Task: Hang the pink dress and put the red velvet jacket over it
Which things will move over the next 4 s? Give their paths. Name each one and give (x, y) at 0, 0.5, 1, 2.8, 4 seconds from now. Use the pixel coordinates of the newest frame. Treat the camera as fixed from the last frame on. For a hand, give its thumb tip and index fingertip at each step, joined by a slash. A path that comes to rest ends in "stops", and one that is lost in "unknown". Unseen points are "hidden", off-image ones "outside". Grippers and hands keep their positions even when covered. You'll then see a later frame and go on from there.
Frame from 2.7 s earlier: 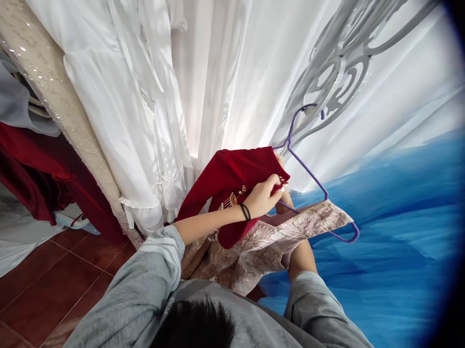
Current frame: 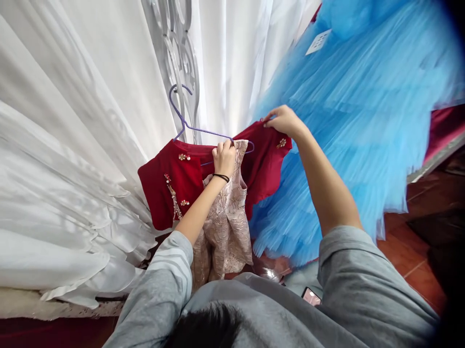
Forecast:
pink brocade dress: (227, 213) (224, 226) (222, 240) (214, 244) (214, 244)
red velvet jacket: (193, 184) (202, 177) (196, 178) (205, 176) (200, 177)
right hand: (262, 125)/(261, 125) (189, 180)/(182, 168) (231, 165)/(228, 149) (232, 204)/(234, 198) (236, 207)/(247, 203)

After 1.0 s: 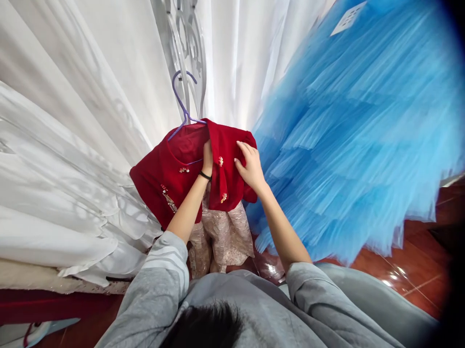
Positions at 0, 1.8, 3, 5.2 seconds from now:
red velvet jacket: (200, 172) (210, 170) (205, 171) (259, 207)
left hand: (214, 144)/(223, 140) (200, 160)/(200, 164) (177, 170)/(176, 171) unknown
right hand: (237, 160)/(234, 142) (236, 199)/(239, 193) (240, 203)/(252, 199) (256, 203)/(256, 204)

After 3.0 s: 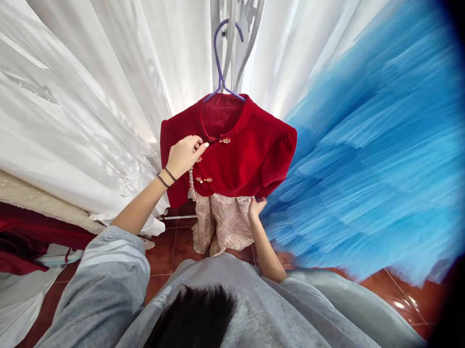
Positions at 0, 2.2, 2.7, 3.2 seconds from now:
pink brocade dress: (224, 218) hidden (215, 192) (219, 194)
red velvet jacket: (227, 153) (276, 201) (258, 224) (224, 268)
purple hanger: (222, 89) (222, 89) (222, 89) (224, 105)
right hand: (256, 192)/(269, 192) (274, 196)/(273, 197) unknown

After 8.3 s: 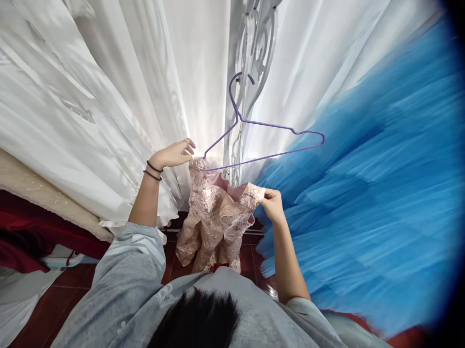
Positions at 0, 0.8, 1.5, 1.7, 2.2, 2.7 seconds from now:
pink brocade dress: (217, 215) (228, 210) (235, 206) (237, 203) (228, 208) (226, 207)
purple hanger: (242, 133) (235, 135) stops
left hand: (198, 161)/(199, 155) (187, 151)/(188, 148) (188, 152)/(190, 149) (185, 151)/(187, 148) (187, 152)/(188, 148) (202, 143)/(199, 140)
right hand: (250, 195)/(252, 192) (295, 170)/(297, 165) (307, 158)/(303, 156) (306, 139)/(302, 147) (273, 156)/(274, 151) (274, 151)/(277, 156)

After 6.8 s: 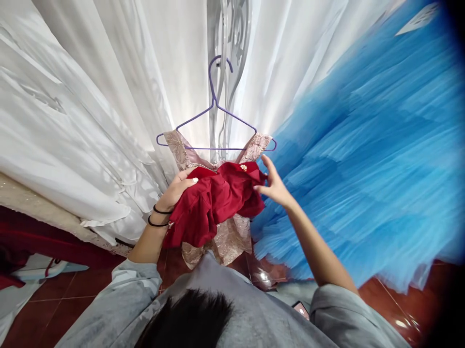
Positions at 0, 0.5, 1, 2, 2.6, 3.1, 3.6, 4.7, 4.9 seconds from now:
red velvet jacket: (214, 201) (219, 213) (233, 191) (208, 190) (205, 184) (221, 217) (188, 210) (194, 211) (209, 204)
left hand: (202, 179)/(209, 173) (202, 184)/(199, 178) (212, 192)/(206, 193) (156, 165)/(149, 161) (147, 155)/(148, 153) (208, 194)/(204, 170) unknown
right hand: (250, 187)/(254, 157) (234, 186)/(244, 186) (249, 161)/(246, 160) (265, 163)/(256, 163) (277, 167)/(260, 160) (228, 180)/(221, 158) (225, 224)/(222, 220) (227, 209)/(219, 205) (261, 196)/(255, 192)

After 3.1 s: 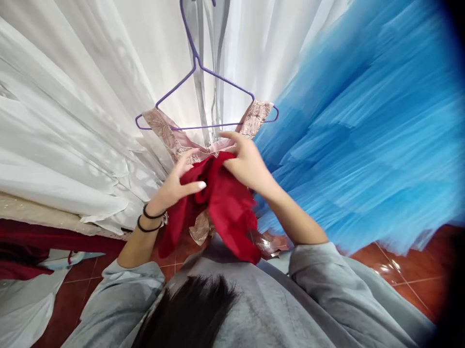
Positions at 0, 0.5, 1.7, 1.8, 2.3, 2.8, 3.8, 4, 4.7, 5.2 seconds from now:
pink brocade dress: (207, 155) (207, 155) (207, 155) (207, 155) (207, 155) (211, 178) (202, 185) (206, 189) (202, 188) (202, 188)
red velvet jacket: (218, 205) (186, 198) (190, 199) (205, 191) (215, 213) (335, 155) (187, 144) (182, 141) (157, 156) (164, 119)
right hand: (223, 163)/(212, 137) (225, 208)/(222, 204) (227, 192)/(218, 189) (262, 176)/(255, 172) (213, 190)/(213, 179) (396, 109)/(398, 119) (162, 126)/(160, 125) (159, 122)/(158, 120) (143, 114)/(153, 117) (154, 68)/(165, 80)

